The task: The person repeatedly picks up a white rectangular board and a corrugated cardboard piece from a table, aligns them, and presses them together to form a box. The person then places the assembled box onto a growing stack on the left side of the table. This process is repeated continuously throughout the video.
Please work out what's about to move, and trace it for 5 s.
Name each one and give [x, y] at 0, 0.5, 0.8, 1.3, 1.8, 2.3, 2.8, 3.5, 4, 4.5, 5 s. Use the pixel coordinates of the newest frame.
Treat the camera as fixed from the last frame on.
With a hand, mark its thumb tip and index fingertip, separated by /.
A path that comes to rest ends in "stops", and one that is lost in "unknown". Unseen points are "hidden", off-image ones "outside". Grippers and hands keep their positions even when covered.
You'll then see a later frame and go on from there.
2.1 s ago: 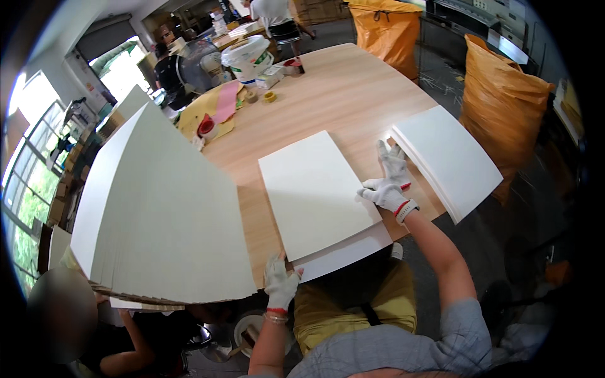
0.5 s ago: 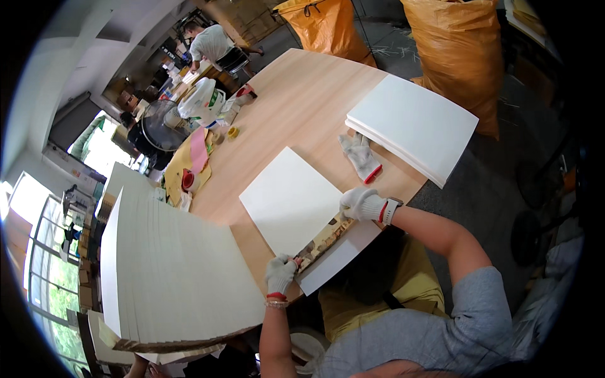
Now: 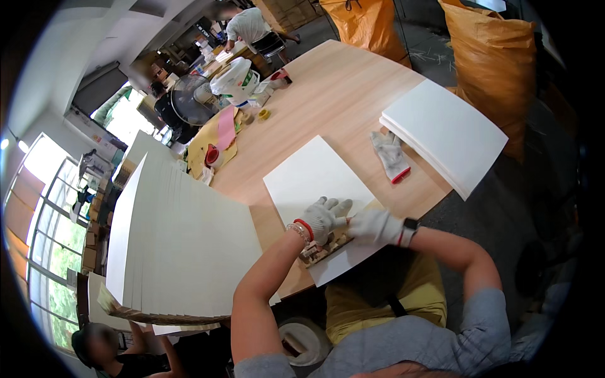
bundle of white sheets with printed edge: [317, 194] [325, 186] [322, 193] [317, 197] [301, 199] [93, 230] [110, 233] [117, 223] stops
bundle of white sheets with printed edge: [446, 132] [446, 132] [446, 132] [446, 132] [446, 132] [446, 132] [446, 132] [446, 132] [451, 128] [442, 116] [363, 176]
left hand: [320, 238]/[349, 221] [323, 236]/[354, 223] [317, 242]/[352, 222] [323, 243]/[336, 249] [304, 253]/[307, 253] [100, 285]/[90, 294] [111, 281]/[105, 292] [424, 160]/[437, 167] [436, 155]/[444, 170] [437, 135]/[438, 137] [314, 199]/[327, 191]
right hand: [349, 235]/[348, 229] [317, 264]/[318, 262] [380, 198]/[384, 194] [356, 182]/[360, 191] [347, 176]/[340, 168] [123, 184]/[132, 184] [129, 190]/[144, 197] [443, 205]/[443, 201] [441, 215]/[444, 201] [441, 210]/[445, 208] [416, 148]/[409, 158]

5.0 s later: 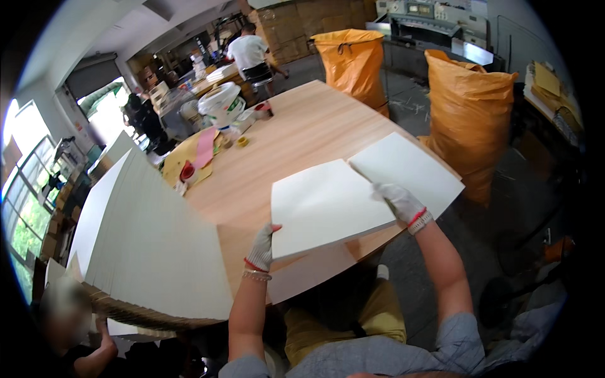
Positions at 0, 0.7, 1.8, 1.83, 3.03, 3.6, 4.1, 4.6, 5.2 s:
bundle of white sheets with printed edge: [326, 208] [286, 226] [282, 222] [282, 221] [283, 220] [282, 217] [290, 215] [280, 221] [229, 223]
left hand: [279, 223]/[291, 218] [259, 254]/[257, 254] [289, 297]/[275, 263] [291, 299]/[279, 261] [274, 273]/[269, 273] [289, 257]/[315, 246] [282, 267]/[318, 251] [291, 270]/[302, 274] [232, 275]/[232, 264]
right hand: [376, 186]/[370, 194] [326, 219]/[329, 223] [326, 231]/[331, 232] [326, 237]/[331, 237] [328, 244]/[330, 241] [281, 283]/[280, 282] [353, 238]/[354, 235] [317, 215]/[318, 222] [293, 195]/[286, 188]

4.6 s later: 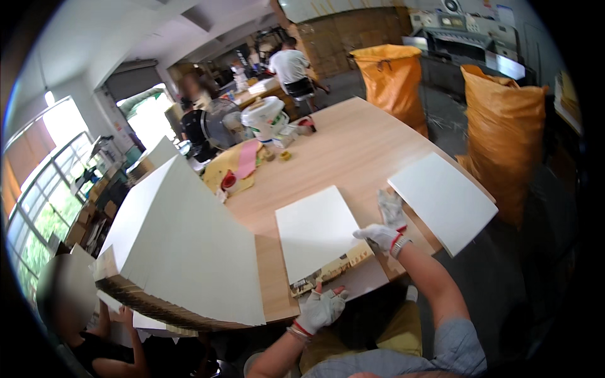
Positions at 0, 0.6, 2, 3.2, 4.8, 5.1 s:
bundle of white sheets with printed edge: [320, 236] [279, 228] [131, 207] stops
bundle of white sheets with printed edge: [444, 200] [444, 200] [444, 200] [442, 182] [326, 241] [327, 242]
left hand: [324, 284]/[334, 289] [268, 283]/[270, 273] [384, 263]/[390, 248] [423, 193]/[424, 191] [308, 309]/[293, 291] [307, 310]/[293, 292]
right hand: [355, 233]/[356, 240] [335, 212]/[328, 205] [410, 273]/[415, 264] [462, 250]/[453, 246] [363, 240]/[366, 242] [366, 243]/[373, 245]

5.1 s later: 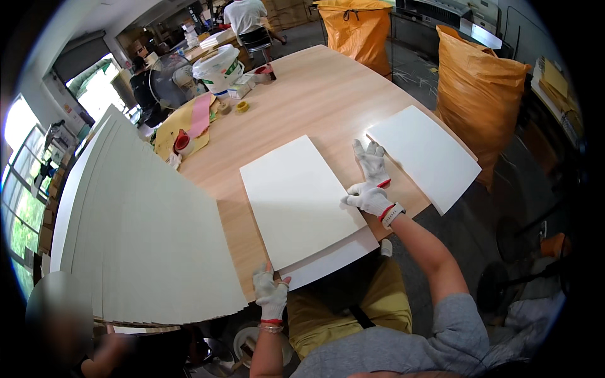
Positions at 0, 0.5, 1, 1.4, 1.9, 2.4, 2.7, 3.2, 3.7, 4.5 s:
bundle of white sheets with printed edge: [300, 201] [301, 202] [298, 201] [299, 196] [300, 192] [299, 189] [304, 193] [297, 197] [276, 201] [65, 207]
left hand: [288, 280]/[269, 263] [287, 279]/[269, 263] [304, 279]/[295, 242] [286, 253]/[283, 254] [293, 237]/[322, 214] [305, 235]/[337, 228] [301, 241]/[338, 231] [302, 255]/[317, 259] [274, 241]/[275, 248] [53, 267]/[52, 277]
right hand: [343, 200]/[350, 201] [343, 200]/[351, 199] [345, 219]/[347, 217] [348, 224]/[347, 221] [345, 212]/[349, 202] [274, 276]/[273, 272] [375, 212]/[377, 210] [329, 202]/[335, 205] [319, 182]/[314, 177] [75, 165]/[100, 175]

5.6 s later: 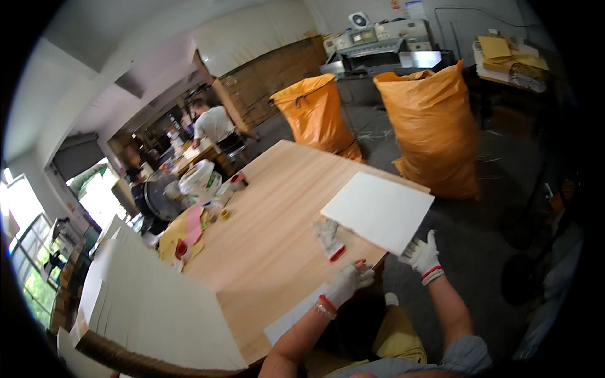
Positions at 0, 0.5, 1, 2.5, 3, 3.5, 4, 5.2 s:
bundle of white sheets with printed edge: [378, 210] [379, 198] [288, 274] [281, 280] [277, 281] [276, 279] [276, 281] [276, 276]
left hand: [360, 264]/[366, 263] [354, 211]/[358, 211] [255, 293]/[259, 286] [284, 345]/[267, 335] [283, 343]/[259, 328] [282, 336]/[278, 322] [275, 325]/[270, 326] [284, 312]/[312, 299]
right hand: [434, 230]/[412, 238] [428, 199]/[413, 204] [322, 254]/[326, 258] [318, 273]/[322, 274] [312, 273]/[316, 272] [317, 289]/[318, 289] [316, 294]/[322, 289] [310, 313]/[310, 310]

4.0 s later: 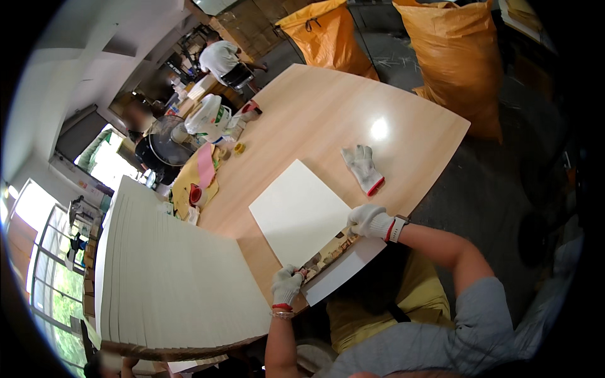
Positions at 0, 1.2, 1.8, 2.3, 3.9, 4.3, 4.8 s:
bundle of white sheets with printed edge: [302, 219] [303, 212] [302, 217] [286, 223] [93, 288] [99, 272] [87, 294]
left hand: [304, 272]/[298, 273] [315, 257]/[345, 240] [319, 264]/[330, 260] [287, 261]/[294, 268] [171, 306]/[124, 319] [110, 333]/[106, 335] [166, 311]/[131, 321]
right hand: [350, 233]/[355, 227] [343, 256]/[344, 252] [335, 203]/[346, 196] [320, 195]/[314, 188] [110, 256]/[103, 266] stops

